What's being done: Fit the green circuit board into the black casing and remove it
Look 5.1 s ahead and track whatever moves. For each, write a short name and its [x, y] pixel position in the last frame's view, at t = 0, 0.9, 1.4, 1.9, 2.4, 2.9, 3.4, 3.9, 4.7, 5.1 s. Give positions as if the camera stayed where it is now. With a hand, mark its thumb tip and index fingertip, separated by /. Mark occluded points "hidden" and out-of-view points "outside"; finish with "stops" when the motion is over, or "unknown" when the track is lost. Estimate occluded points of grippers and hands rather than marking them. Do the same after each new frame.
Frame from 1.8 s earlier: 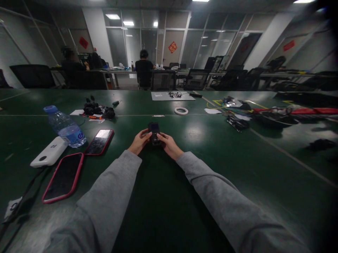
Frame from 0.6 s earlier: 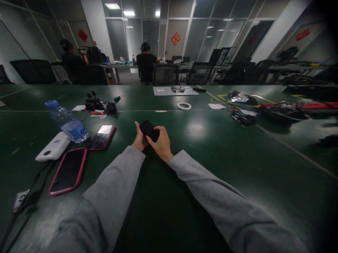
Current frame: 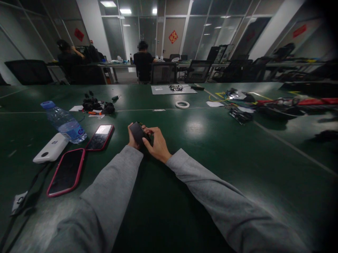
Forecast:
black plastic casing: [138, 134] [146, 132] [158, 125] [155, 126] [155, 125] [148, 131] [148, 131] [149, 129] [153, 126] [157, 125]
green circuit board with small screen: hidden hidden [156, 125] [156, 126] [153, 128] [149, 130] [149, 129] [142, 130] stops
left hand: [132, 123]/[142, 127] [133, 122]/[148, 128] [152, 127]/[152, 125] [154, 130]/[148, 123] [143, 122]/[148, 123] [140, 122]/[152, 124] [141, 122]/[152, 124] [135, 123]/[150, 123] [134, 123]/[147, 122] [135, 123]/[146, 121]
right hand: [144, 139]/[147, 131] [144, 141]/[146, 127] [156, 128]/[160, 124] [155, 130]/[160, 123] [154, 130]/[160, 121] [146, 139]/[150, 124] [146, 139]/[150, 126] [147, 136]/[152, 122] [158, 127]/[158, 123] [157, 126]/[159, 119]

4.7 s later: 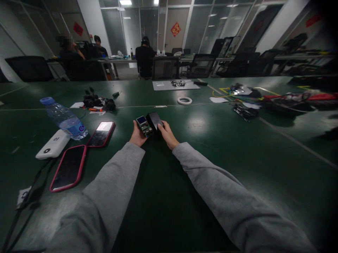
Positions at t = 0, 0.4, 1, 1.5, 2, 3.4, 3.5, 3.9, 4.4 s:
black plastic casing: [155, 122] [159, 121] [158, 121] [157, 123] [160, 123] [273, 133] stops
right hand: [159, 124]/[160, 119] [159, 123]/[161, 116] [161, 122]/[159, 118] [153, 129]/[155, 119] [154, 135]/[158, 120] unknown

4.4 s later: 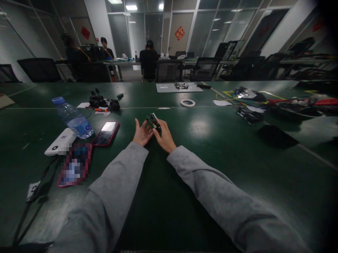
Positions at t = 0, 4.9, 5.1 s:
left hand: [137, 119]/[151, 118] [149, 121]/[153, 120] [149, 121]/[153, 120]

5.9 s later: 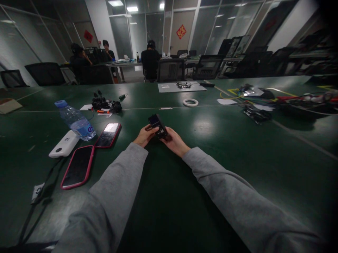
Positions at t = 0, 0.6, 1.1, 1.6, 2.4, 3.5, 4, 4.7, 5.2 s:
black plastic casing: [158, 127] [157, 128] [157, 128] [158, 128] [159, 125] [151, 126] [152, 130] stops
left hand: [158, 128]/[157, 124] [157, 128]/[155, 123] [157, 128]/[154, 123] [155, 125]/[154, 123] [151, 121]/[154, 123] [145, 120]/[154, 120] [144, 120]/[155, 123] stops
right hand: [166, 127]/[165, 129] [160, 131]/[160, 125] [160, 131]/[159, 125] [160, 130]/[160, 125] [158, 131]/[162, 122] [154, 127]/[154, 128] [150, 136]/[154, 126] [149, 137]/[152, 126] [150, 136]/[156, 123]

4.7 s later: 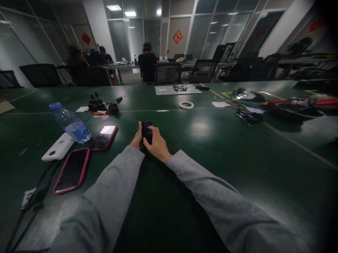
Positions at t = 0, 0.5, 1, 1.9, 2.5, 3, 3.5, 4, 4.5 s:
black plastic casing: [147, 132] [147, 133] [148, 132] [152, 128] [151, 128] [151, 126] [142, 132] [145, 128] [146, 130]
green circuit board with small screen: hidden [149, 130] [150, 130] [152, 128] [151, 127] [150, 125] [141, 128] [144, 128] [149, 129]
left hand: [140, 121]/[152, 126] [138, 121]/[154, 124] [139, 121]/[152, 125] [153, 132]/[149, 124] [151, 131]/[148, 124] [150, 128]/[148, 124] unknown
right hand: [145, 139]/[148, 128] [145, 138]/[151, 126] [147, 137]/[151, 128] [148, 137]/[157, 125] [155, 131]/[157, 126] [154, 131]/[161, 125] [146, 139]/[145, 132] [150, 128]/[150, 127] [147, 138]/[151, 128]

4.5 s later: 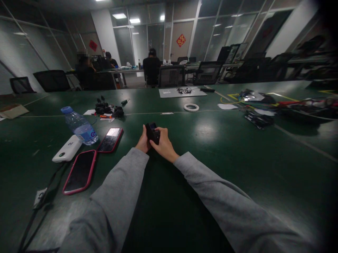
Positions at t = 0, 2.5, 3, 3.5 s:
black plastic casing: [153, 134] hidden hidden [300, 146]
green circuit board with small screen: [154, 131] [146, 133] [148, 133] [149, 132]
left hand: [145, 125]/[157, 127] [138, 126]/[148, 124] stops

